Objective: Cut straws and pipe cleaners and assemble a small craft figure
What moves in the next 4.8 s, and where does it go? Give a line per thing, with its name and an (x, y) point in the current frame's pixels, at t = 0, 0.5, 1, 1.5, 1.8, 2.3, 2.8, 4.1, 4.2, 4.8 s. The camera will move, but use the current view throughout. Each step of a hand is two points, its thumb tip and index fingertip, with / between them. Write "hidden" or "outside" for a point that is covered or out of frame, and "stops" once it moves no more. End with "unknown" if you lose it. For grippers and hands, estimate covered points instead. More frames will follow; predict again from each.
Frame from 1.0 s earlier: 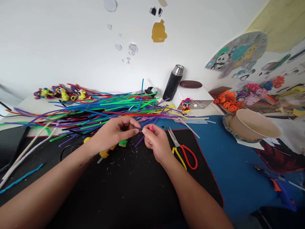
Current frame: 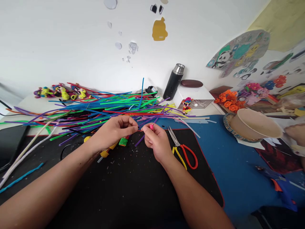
pink lighter: (152, 127) (149, 128) (150, 128) (149, 129) (148, 129) (162, 120) (169, 118) stops
left hand: (144, 130)/(136, 131) (143, 131)/(137, 132) (142, 125)/(135, 127) (142, 129)/(136, 131) (143, 131)/(137, 133) (147, 138)/(142, 140) (152, 139)/(149, 143) (146, 140)/(147, 141) (148, 142)/(150, 142) (148, 139)/(151, 140)
right hand: (141, 126)/(144, 132) (140, 128)/(143, 132) (140, 129)/(144, 133) (139, 129)/(143, 133) (139, 129)/(143, 134) (153, 119)/(155, 124) (161, 115)/(162, 121) (160, 112)/(162, 120) stops

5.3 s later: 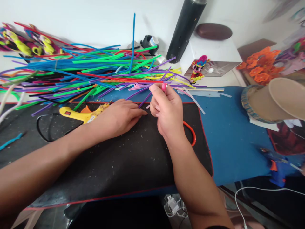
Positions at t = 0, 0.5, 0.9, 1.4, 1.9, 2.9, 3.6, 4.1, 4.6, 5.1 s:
pink lighter: (164, 87) (164, 87) (167, 86) (167, 85) (165, 87) (150, 94) (153, 93) (152, 92) (156, 92) (154, 92)
tiny black pipe cleaner piece: (147, 115) (147, 115) (146, 115) (143, 104) (138, 90) (137, 91) (135, 87) (139, 94) (137, 91) (138, 91)
left hand: (139, 117)/(145, 117) (140, 113)/(142, 114) (142, 114)/(143, 116) (147, 116)/(146, 118) (140, 91)/(135, 96) (140, 89)/(135, 96) (137, 86)/(133, 94) (140, 95)/(137, 95) (137, 92)/(134, 95) (136, 91)/(134, 93)
right hand: (148, 79)/(153, 92) (148, 79)/(154, 92) (152, 77)/(156, 88) (152, 78)/(155, 90) (151, 82)/(153, 92) (135, 90)/(140, 97) (140, 90)/(144, 98) (138, 90)/(142, 99) (141, 88)/(145, 96) (139, 88)/(143, 96)

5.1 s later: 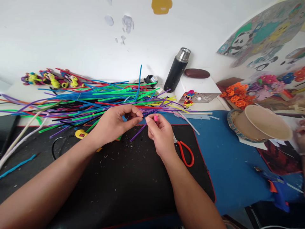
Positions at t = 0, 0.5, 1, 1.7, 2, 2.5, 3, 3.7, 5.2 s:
right hand: (145, 116)/(147, 121) (143, 118)/(146, 122) (143, 118)/(146, 123) (144, 116)/(145, 122) (143, 117)/(145, 122) (143, 117)/(145, 122) (143, 118)/(145, 122) (141, 119)/(145, 124) (141, 120)/(144, 126)

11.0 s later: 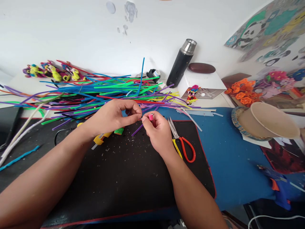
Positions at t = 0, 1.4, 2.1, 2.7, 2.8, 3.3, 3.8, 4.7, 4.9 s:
pink lighter: (151, 118) (145, 122) (142, 126) (143, 124) (143, 123) (147, 120) (153, 115) stops
tiny black pipe cleaner piece: (142, 116) (137, 112) (139, 118) (139, 118) (139, 119) (138, 111) (141, 112) stops
left hand: (143, 117)/(139, 120) (138, 112)/(132, 116) (139, 116)/(135, 120) (141, 119)/(136, 121) (141, 120)/(136, 121) (141, 113)/(133, 116) (142, 113)/(136, 117) stops
right hand: (141, 117)/(144, 121) (136, 119)/(140, 131) (132, 126)/(142, 136) (135, 125)/(143, 134) (135, 124)/(144, 133) (137, 118)/(146, 129) (142, 114)/(144, 118) stops

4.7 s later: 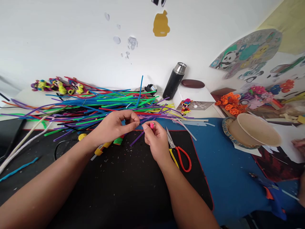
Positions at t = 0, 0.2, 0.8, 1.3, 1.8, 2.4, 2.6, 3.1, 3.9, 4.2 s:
pink lighter: (152, 126) (152, 126) (150, 128) (150, 128) (149, 127) (148, 128) (153, 125) (166, 120) stops
left hand: (141, 124)/(136, 127) (141, 123)/(136, 126) (143, 125)/(138, 129) (139, 123)/(138, 123) (141, 127)/(140, 127) (141, 127)/(139, 129) (140, 125)/(137, 126) (151, 138)/(149, 140) (153, 141)/(151, 144) (153, 141)/(152, 143)
right hand: (143, 124)/(144, 128) (142, 124)/(144, 128) (140, 125)/(143, 130) (140, 126)/(144, 130) (140, 126)/(143, 130) (139, 127)/(143, 131) (143, 123)/(146, 128) (157, 117)/(158, 123) (159, 115)/(160, 121) (159, 115)/(159, 121)

